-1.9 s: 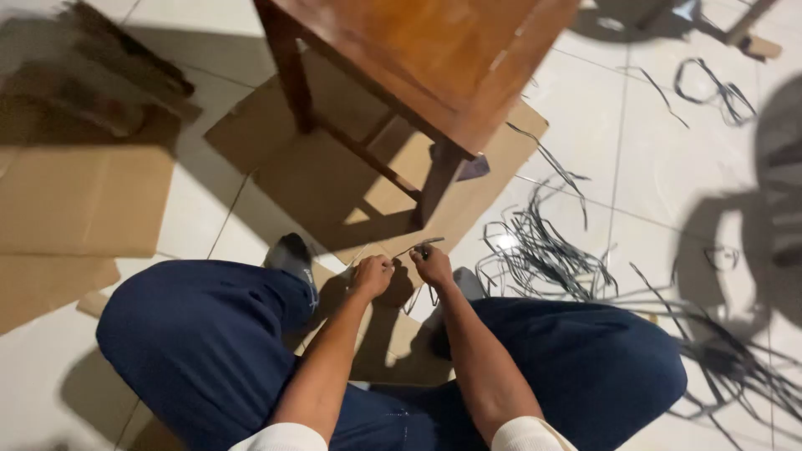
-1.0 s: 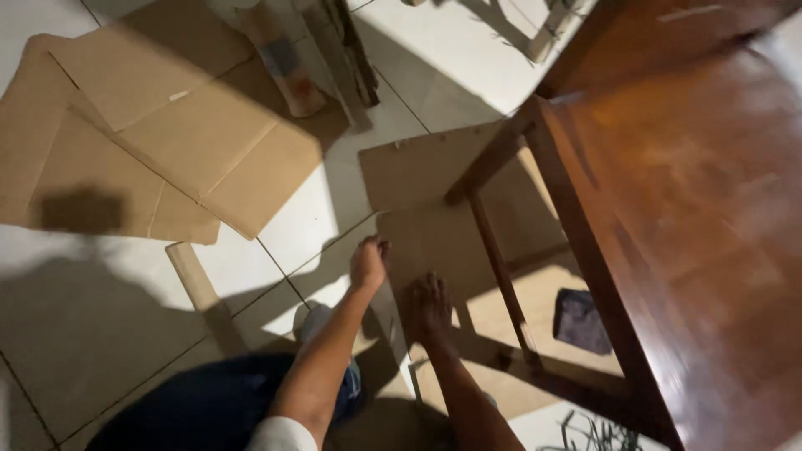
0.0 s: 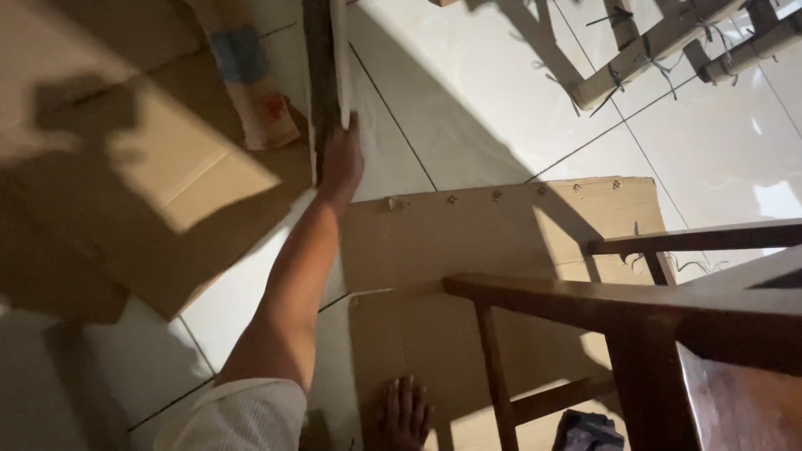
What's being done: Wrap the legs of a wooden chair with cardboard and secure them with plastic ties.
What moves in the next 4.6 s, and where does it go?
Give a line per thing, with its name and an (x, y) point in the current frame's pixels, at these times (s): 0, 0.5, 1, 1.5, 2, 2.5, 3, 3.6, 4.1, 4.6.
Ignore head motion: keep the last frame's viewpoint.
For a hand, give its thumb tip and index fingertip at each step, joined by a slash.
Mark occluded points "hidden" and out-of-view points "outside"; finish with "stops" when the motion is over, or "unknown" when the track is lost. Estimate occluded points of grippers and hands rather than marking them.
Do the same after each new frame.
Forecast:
folded cardboard strip with blue label: (241, 60) (283, 158) (266, 167) (305, 193) (301, 208) (360, 255) (329, 330) (450, 392) outside outside
bundle of folded cardboard strips: (326, 69) (321, 205) (325, 264) stops
dark plastic tie: hidden hidden hidden hidden (399, 376) (425, 387) (416, 432) hidden hidden outside
left hand: (356, 118)/(354, 119) (330, 302)/(340, 266) (318, 237)/(300, 206) (294, 272)/(289, 253) (307, 274)/(302, 273) (351, 319)/(348, 319) (383, 394)/(380, 393) (420, 369)/(415, 368) outside/(508, 439) outside/(521, 418)
right hand: (375, 402)/(397, 383) (388, 390)/(407, 369) (383, 391)/(402, 366) (383, 390)/(405, 358) (398, 393)/(401, 377) (425, 381)/(412, 373) (416, 385)/(414, 369) (426, 432)/(437, 413) (464, 434)/(479, 418) outside

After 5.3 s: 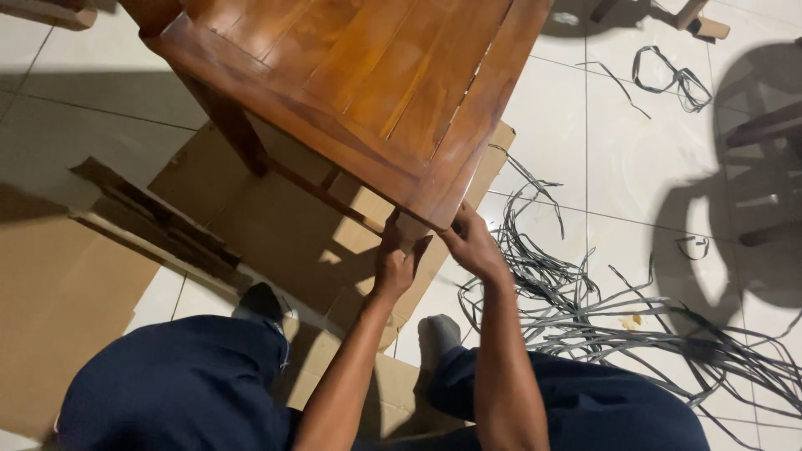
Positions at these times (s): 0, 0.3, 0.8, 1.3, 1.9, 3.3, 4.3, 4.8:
folded cardboard strip with blue label: (411, 233) (411, 236) (408, 239) (404, 244) (410, 233) (400, 245) stops
dark plastic tie: hidden hidden hidden (389, 208) (412, 239) (400, 255) (397, 258) (405, 259)
left hand: (427, 237)/(403, 208) (431, 243)/(424, 221) (398, 209)/(404, 194) (374, 217)/(380, 208) (405, 244)/(403, 233) (398, 286)/(408, 277) (401, 260)/(409, 262) (406, 261)/(409, 257)
right hand: (441, 215)/(441, 212) (417, 241)/(417, 221) (416, 241)/(417, 210) (415, 239)/(411, 219) (413, 243)/(413, 220) (407, 253)/(408, 255) (416, 259)/(420, 264) (420, 268)/(420, 259)

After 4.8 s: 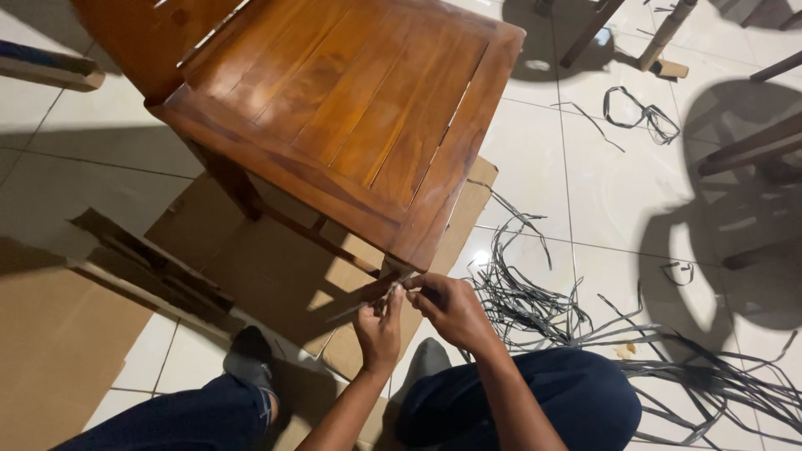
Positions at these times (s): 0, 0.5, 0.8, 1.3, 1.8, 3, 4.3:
dark plastic tie: (396, 288) (395, 288) (398, 288) (400, 277) (403, 275) (406, 266) (408, 277)
left hand: (398, 290)/(401, 286) (403, 288)/(402, 283) (403, 287)/(401, 282) (396, 285)/(398, 278) (400, 284)/(403, 275) (393, 289)/(385, 293) (408, 272)/(401, 271)
right hand: (411, 296)/(410, 288) (419, 295)/(410, 282) (413, 291)/(413, 285) (415, 288)/(416, 282) (417, 288)/(415, 280) (439, 259)/(442, 258) (414, 288)/(410, 277)

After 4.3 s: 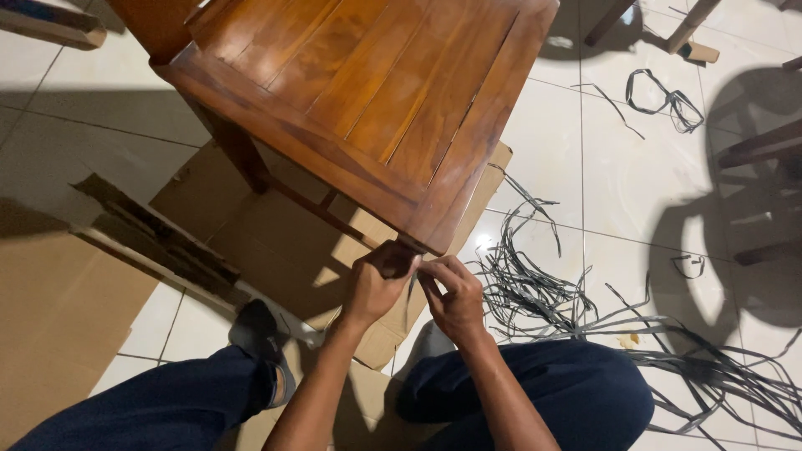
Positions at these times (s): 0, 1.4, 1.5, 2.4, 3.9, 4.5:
dark plastic tie: (414, 263) (411, 255) (411, 256) (418, 253) (419, 235) (419, 235)
dark plastic tie: hidden hidden hidden hidden (360, 341) (383, 299)
left hand: (416, 258)/(409, 257) (409, 258)/(405, 262) (408, 263)/(402, 264) (397, 259)/(396, 256) (295, 270)/(302, 266) (383, 286)/(383, 285)
right hand: (422, 275)/(418, 264) (423, 273)/(419, 262) (423, 278)/(418, 266) (443, 264)/(440, 261) (375, 319)/(379, 316) (408, 304)/(414, 304)

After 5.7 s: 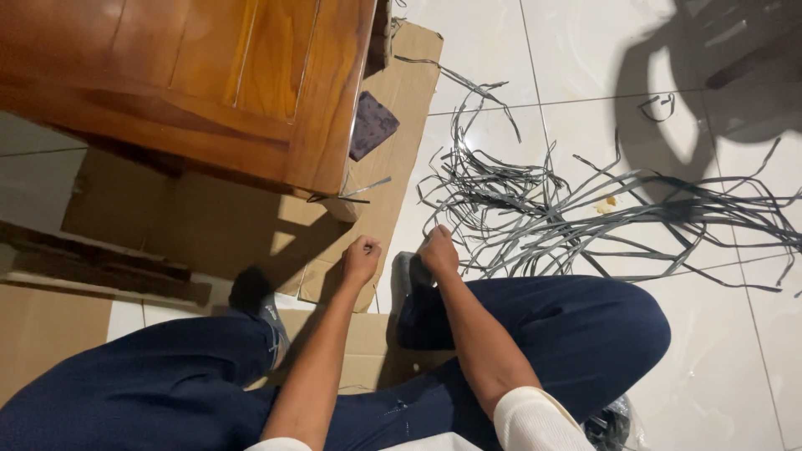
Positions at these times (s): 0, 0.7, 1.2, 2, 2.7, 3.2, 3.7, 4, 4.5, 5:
dark plastic tie: (373, 278) (379, 239) (353, 198) (336, 199) (341, 217) (337, 227) (341, 227) (336, 219) (335, 216) (328, 218)
left hand: (378, 245)/(375, 242) (380, 226)/(385, 226) (316, 205)/(315, 204) (304, 183)/(304, 190) (310, 206)/(315, 216) (332, 213)/(335, 207) (343, 212)/(347, 209) (342, 212)/(346, 207) (332, 223)/(336, 214) (331, 227)/(327, 225)
right hand: (431, 240)/(432, 230) (384, 248)/(387, 250) (385, 179)/(380, 169) (355, 180)/(352, 174) (379, 188)/(377, 197) (346, 222)/(347, 226) (340, 233)/(343, 229) (338, 228)/(348, 216) (345, 223)/(347, 218) (342, 234)/(331, 221)

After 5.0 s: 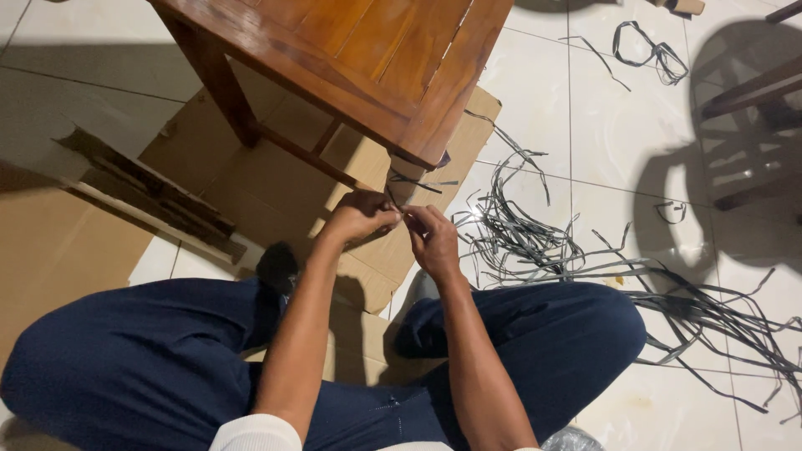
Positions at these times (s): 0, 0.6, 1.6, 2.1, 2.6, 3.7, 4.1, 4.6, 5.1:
dark plastic tie: (399, 208) (406, 206) (403, 201) stops
left hand: (398, 217)/(391, 217) (393, 206)/(399, 202) (389, 205)/(383, 201) (387, 197)/(382, 196) (388, 205)/(396, 197) (397, 192)/(395, 189) stops
right hand: (409, 224)/(405, 209) (408, 210)/(411, 208) (419, 205)/(421, 200) (431, 188)/(439, 188) (418, 208)/(413, 202) (405, 203)/(406, 200) (410, 200)/(413, 200) (408, 201)/(406, 198) (408, 202)/(407, 199)

